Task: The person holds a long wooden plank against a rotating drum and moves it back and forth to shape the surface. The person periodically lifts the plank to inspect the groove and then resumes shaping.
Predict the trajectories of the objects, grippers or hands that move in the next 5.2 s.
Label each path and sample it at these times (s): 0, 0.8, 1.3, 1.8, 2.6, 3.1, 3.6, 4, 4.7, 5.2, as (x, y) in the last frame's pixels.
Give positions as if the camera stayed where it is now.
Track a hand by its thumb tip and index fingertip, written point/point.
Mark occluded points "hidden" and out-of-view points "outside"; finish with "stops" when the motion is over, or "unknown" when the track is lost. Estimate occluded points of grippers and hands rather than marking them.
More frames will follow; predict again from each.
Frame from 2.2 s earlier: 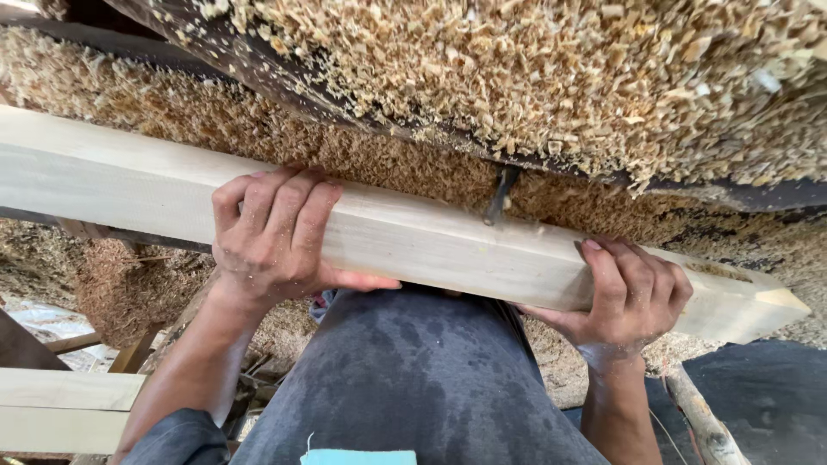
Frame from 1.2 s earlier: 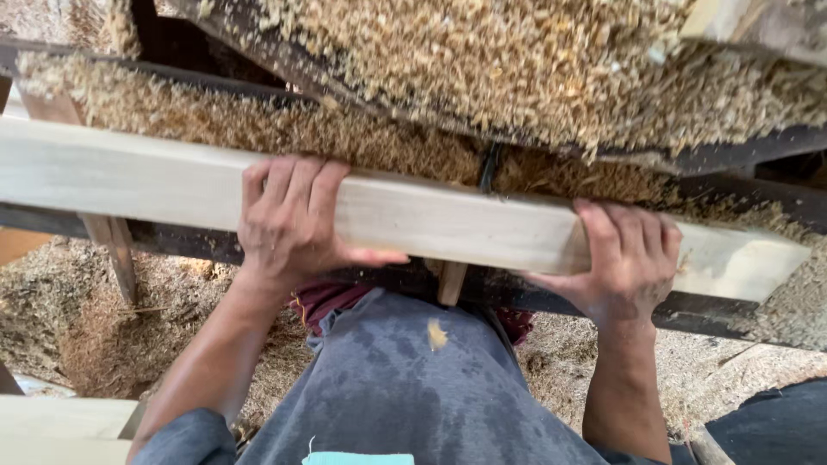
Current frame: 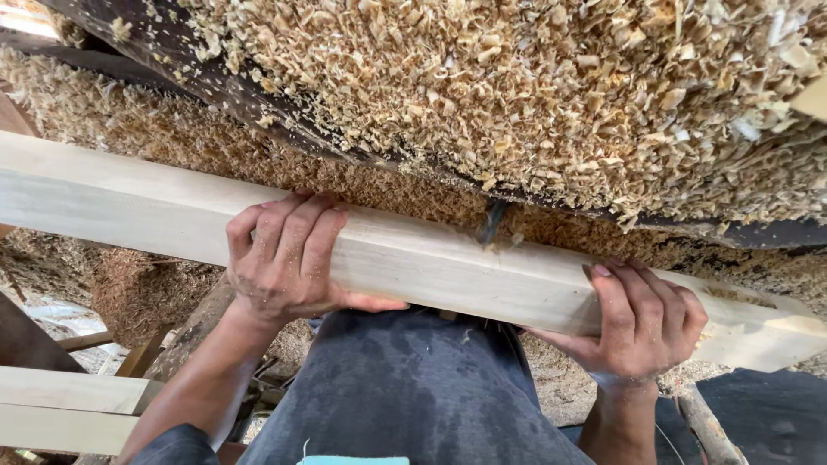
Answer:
long pale wooden plank: (385, 257) (381, 262) (385, 262) (386, 260) (388, 267) (393, 257) (390, 277) (398, 275) stops
left hand: (396, 306)/(331, 217) (389, 326)/(335, 233) (398, 308)/(336, 216) (400, 301)/(335, 211) (404, 315)/(339, 222) (409, 306)/(343, 217) (398, 338)/(343, 242) (404, 325)/(350, 230) (410, 320)/(350, 228) (413, 333)/(356, 232)
right hand: (526, 322)/(598, 275) (520, 333)/(591, 292) (524, 322)/(594, 282) (539, 314)/(611, 263) (529, 334)/(599, 288) (543, 324)/(615, 271) (535, 338)/(605, 299) (543, 341)/(611, 299) (559, 333)/(629, 283) (547, 342)/(616, 296)

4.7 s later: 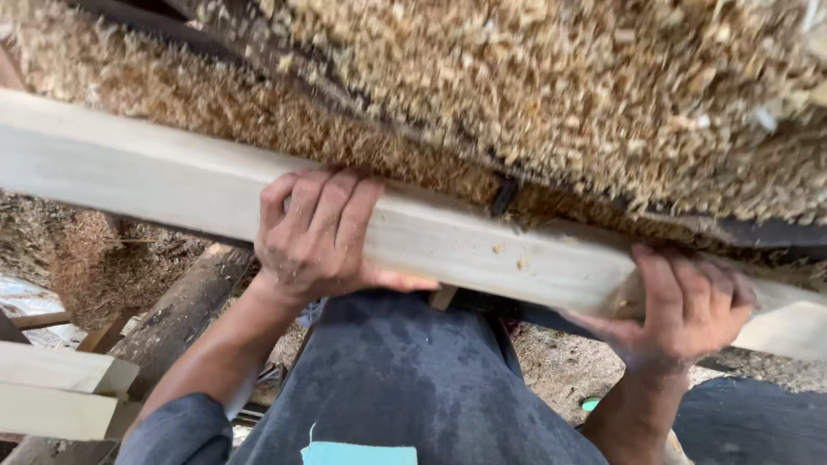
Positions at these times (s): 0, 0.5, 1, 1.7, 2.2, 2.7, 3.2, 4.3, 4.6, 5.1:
long pale wooden plank: (410, 236) (414, 239) (423, 236) (421, 238) (427, 238) (434, 238) (427, 248) (428, 244) (418, 251) (425, 244)
left hand: (427, 280)/(368, 181) (429, 294)/(375, 185) (434, 281)/(380, 182) (438, 300)/(383, 192) (439, 288)/(388, 184) (444, 282)/(389, 180) (445, 300)/(389, 193) (453, 289)/(390, 183) (393, 294)/(354, 193) (390, 261)/(356, 181)
right hand: (570, 306)/(645, 256) (558, 314)/(629, 269) (564, 302)/(643, 256) (562, 321)/(633, 275) (573, 309)/(645, 267) (591, 303)/(669, 251) (566, 324)/(636, 282) (591, 307)/(666, 255) (559, 317)/(637, 281) (538, 307)/(620, 268)

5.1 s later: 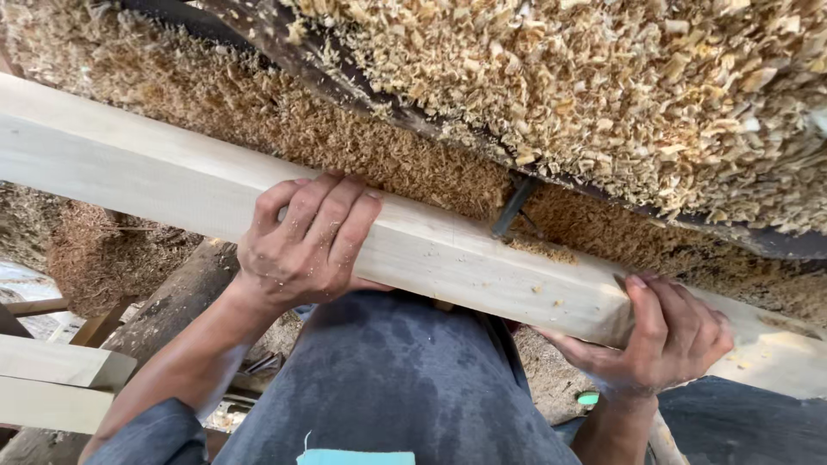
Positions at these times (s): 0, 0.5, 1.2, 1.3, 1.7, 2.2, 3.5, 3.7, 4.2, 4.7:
left hand: (398, 273)/(366, 190) (399, 261)/(372, 182) (400, 291)/(367, 206) (403, 282)/(370, 199) (409, 257)/(378, 190) (415, 284)/(372, 196) (425, 278)/(387, 195) (429, 292)/(384, 200) (421, 292)/(391, 210) (424, 293)/(396, 212)
right hand: (544, 325)/(630, 289) (554, 316)/(636, 283) (537, 335)/(622, 302) (541, 329)/(623, 298) (554, 325)/(634, 287) (561, 328)/(654, 290) (576, 321)/(659, 279) (567, 327)/(664, 286) (555, 331)/(644, 299) (563, 331)/(652, 302)

